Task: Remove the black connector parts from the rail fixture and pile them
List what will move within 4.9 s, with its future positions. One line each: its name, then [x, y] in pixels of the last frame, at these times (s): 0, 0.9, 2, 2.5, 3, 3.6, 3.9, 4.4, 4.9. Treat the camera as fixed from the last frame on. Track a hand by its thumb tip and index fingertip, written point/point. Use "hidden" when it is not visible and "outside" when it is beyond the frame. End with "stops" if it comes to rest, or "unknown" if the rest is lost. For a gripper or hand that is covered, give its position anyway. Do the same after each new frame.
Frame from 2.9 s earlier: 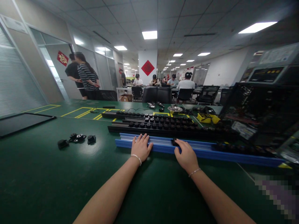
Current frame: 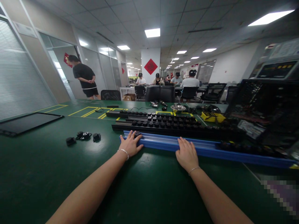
black connector part: [137, 134] [120, 132] hidden [98, 136] stops
black connector part: [221, 146] [221, 146] [221, 146] [222, 145] [217, 145] [210, 145] [206, 144] [198, 143] [192, 142]
left hand: [143, 145]/[142, 136] [125, 141]/[125, 133] [116, 134]/[110, 126] [147, 142]/[145, 132] [147, 145]/[146, 135] stops
right hand: [180, 149]/[178, 139] [180, 149]/[178, 140] [181, 150]/[178, 140] [217, 144]/[225, 140] unknown

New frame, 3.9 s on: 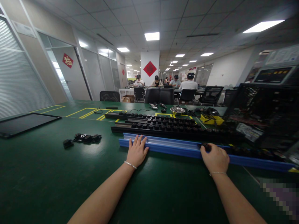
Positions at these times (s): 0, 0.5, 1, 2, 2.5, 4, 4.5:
black connector part: [206, 147] [199, 146] [193, 145] [182, 144] [172, 142] [165, 140] [160, 140]
right hand: [203, 147]/[207, 146] [196, 146]/[199, 145] [194, 147]/[194, 143] [186, 149]/[185, 142] [175, 152]/[175, 141] [180, 154]/[176, 144] [180, 154]/[175, 144]

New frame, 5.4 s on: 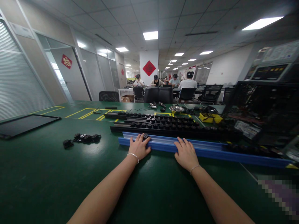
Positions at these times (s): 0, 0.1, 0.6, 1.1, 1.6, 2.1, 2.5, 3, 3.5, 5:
black connector part: [146, 136] [144, 136] [139, 136] [132, 135] [127, 134] [120, 133] [106, 137] [99, 137] stops
black connector part: hidden hidden hidden [227, 147] [227, 147] [227, 147] [227, 147] [227, 147] hidden [218, 146]
left hand: [150, 147]/[150, 138] [149, 147]/[149, 138] [142, 146]/[143, 137] [136, 145]/[137, 136] [133, 143]/[132, 135] [126, 141]/[126, 134] [112, 141]/[111, 137] [107, 139]/[105, 133] [147, 146]/[147, 136] unknown
right hand: [178, 152]/[174, 143] [178, 152]/[174, 143] [178, 152]/[174, 143] [178, 152]/[174, 143] [178, 152]/[174, 143] [178, 152]/[174, 143] [178, 152]/[174, 144] [178, 152]/[174, 143] [205, 144]/[208, 137] [220, 149]/[221, 142]

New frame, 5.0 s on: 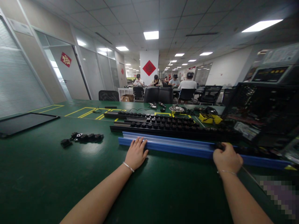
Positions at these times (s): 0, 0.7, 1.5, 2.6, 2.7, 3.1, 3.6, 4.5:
black connector part: [219, 147] [204, 145] [195, 144] [179, 142] [178, 141] [173, 141] [169, 140] [166, 140]
right hand: [220, 150]/[221, 143] [209, 148]/[207, 141] [201, 147]/[199, 145] [185, 148]/[182, 144] [183, 148]/[181, 144] [179, 149]/[177, 143] [174, 150]/[173, 142] [175, 152]/[171, 143]

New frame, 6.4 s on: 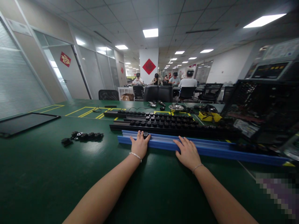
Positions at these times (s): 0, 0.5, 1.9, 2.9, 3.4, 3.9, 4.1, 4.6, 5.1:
black connector part: [146, 134] [141, 134] [122, 132] [107, 136] [99, 138] stops
black connector part: [235, 147] [235, 147] [235, 147] [235, 147] [232, 146] [229, 146] [226, 145] [217, 144] [205, 143]
left hand: [145, 142]/[150, 135] [140, 141]/[146, 134] [120, 140]/[126, 132] [112, 133]/[109, 127] [151, 147]/[153, 138] stops
right hand: [178, 150]/[174, 141] [178, 150]/[174, 141] [178, 150]/[174, 141] [176, 149]/[174, 140] [223, 143]/[235, 141] [225, 145]/[231, 141] [224, 144]/[228, 141] [214, 144]/[218, 139] [204, 143]/[205, 139]

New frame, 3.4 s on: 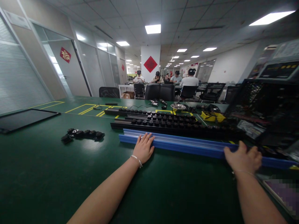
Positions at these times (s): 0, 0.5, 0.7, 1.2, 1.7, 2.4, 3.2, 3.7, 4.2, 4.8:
black connector part: [237, 148] [235, 148] [231, 147] [222, 145] [210, 144] [195, 142] [186, 141] [180, 141] [174, 140] [174, 139]
left hand: [154, 147]/[155, 138] [153, 147]/[154, 138] [153, 147]/[154, 138] [153, 147]/[154, 138] [152, 146]/[154, 139] [152, 146]/[154, 141] [153, 146]/[154, 140] [158, 152]/[160, 140] [167, 155]/[170, 144] [177, 156]/[179, 139]
right hand: [228, 145]/[240, 143] [230, 147]/[236, 142] [229, 145]/[233, 142] [219, 145]/[222, 140] [208, 144]/[209, 140] [196, 144]/[195, 139] [188, 146]/[185, 139] [183, 147]/[179, 139] [181, 149]/[174, 138] [182, 149]/[177, 136]

